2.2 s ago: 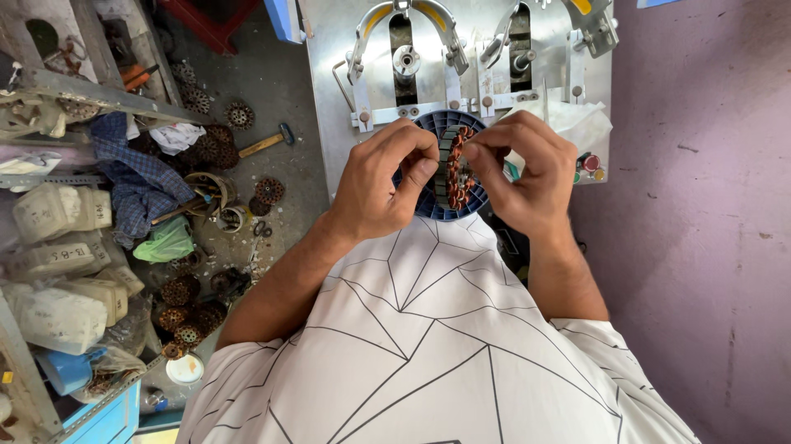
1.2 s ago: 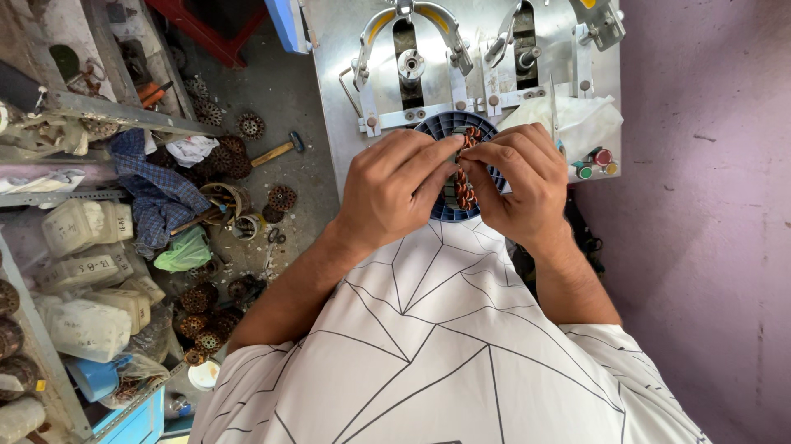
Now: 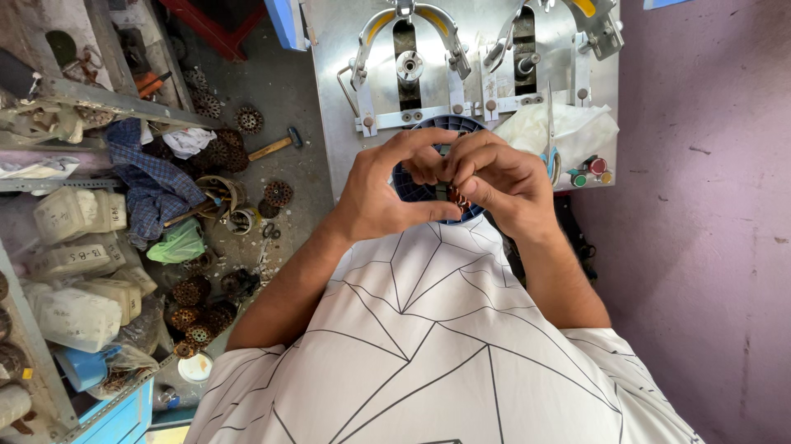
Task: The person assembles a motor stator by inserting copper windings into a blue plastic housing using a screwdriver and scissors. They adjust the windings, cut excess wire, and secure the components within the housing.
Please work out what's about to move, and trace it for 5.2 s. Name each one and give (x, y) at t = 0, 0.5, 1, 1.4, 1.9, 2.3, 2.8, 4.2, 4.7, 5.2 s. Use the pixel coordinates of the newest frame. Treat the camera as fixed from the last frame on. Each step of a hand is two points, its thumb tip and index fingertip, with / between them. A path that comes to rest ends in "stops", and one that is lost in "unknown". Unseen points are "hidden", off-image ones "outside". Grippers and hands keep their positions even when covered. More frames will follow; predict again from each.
copper-wound motor stator: (452, 176) (456, 169) (455, 176) (454, 173) (457, 173) (468, 169) (466, 174) stops
left hand: (458, 211)/(452, 137) (455, 199)/(462, 180) (444, 170)/(447, 166) (440, 155)/(439, 153) (441, 150)/(438, 147) (438, 151)/(436, 152) (444, 156)/(444, 154) (442, 158)/(444, 157) (449, 168)/(446, 164) (453, 171)/(450, 169)
right hand: (465, 187)/(462, 181) (465, 185)/(480, 170) (467, 168)/(468, 162) (454, 171)/(455, 165) (464, 158)/(469, 153) (443, 165)/(462, 164) (474, 162)/(455, 172) (450, 167)/(465, 148) (468, 160)/(461, 154) (461, 170)/(461, 160)

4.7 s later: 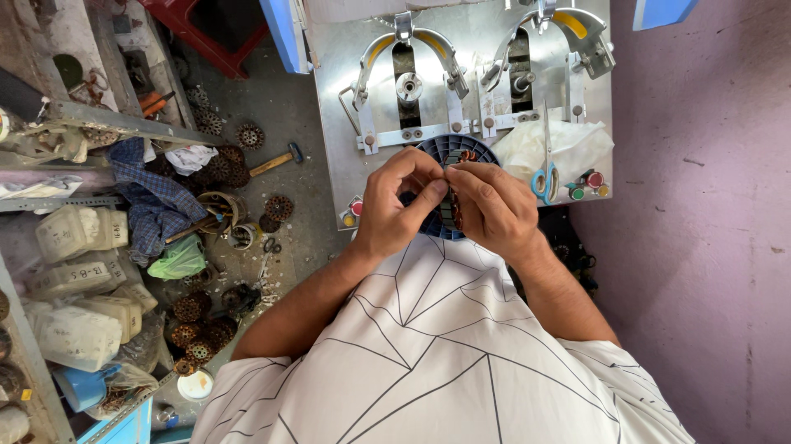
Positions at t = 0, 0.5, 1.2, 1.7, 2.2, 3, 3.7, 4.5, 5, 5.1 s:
copper-wound motor stator: (455, 191) (458, 191) (459, 179) (453, 224) (454, 209) (445, 184) (459, 180) (471, 176) stops
green-handled screwdriver: hidden hidden hidden hidden hidden hidden (530, 182) (540, 160) (542, 175) (530, 179)
left hand: (443, 182)/(441, 179) (447, 185)/(443, 183) (438, 195)/(443, 191) (435, 189)/(436, 184) (420, 197)/(432, 168) (413, 188)/(422, 175) (389, 189)/(390, 181) (495, 224)/(474, 135) (497, 211)/(469, 130) (491, 211)/(468, 132)
right hand: (461, 174)/(455, 168) (455, 184)/(454, 175) (455, 196)/(456, 194) (458, 178)/(457, 169) unknown

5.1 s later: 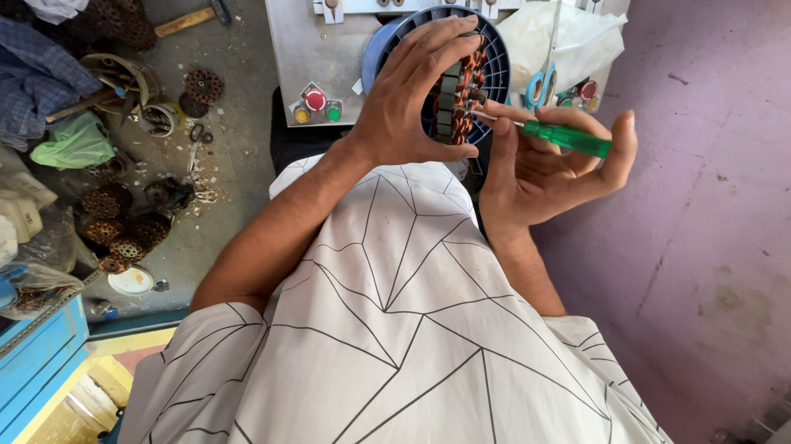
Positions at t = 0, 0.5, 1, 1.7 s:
copper-wound motor stator: (457, 96) (451, 109) (455, 120) (433, 128)
green-handled screwdriver: (548, 132) (477, 187) (485, 201) (467, 218)
left hand: (477, 150)/(472, 44) (468, 160)/(462, 58) (466, 170)/(469, 76) (452, 180)/(446, 82)
right hand: (511, 116)/(627, 125) (467, 153)/(503, 188) (474, 168)/(526, 209) (451, 193)/(493, 236)

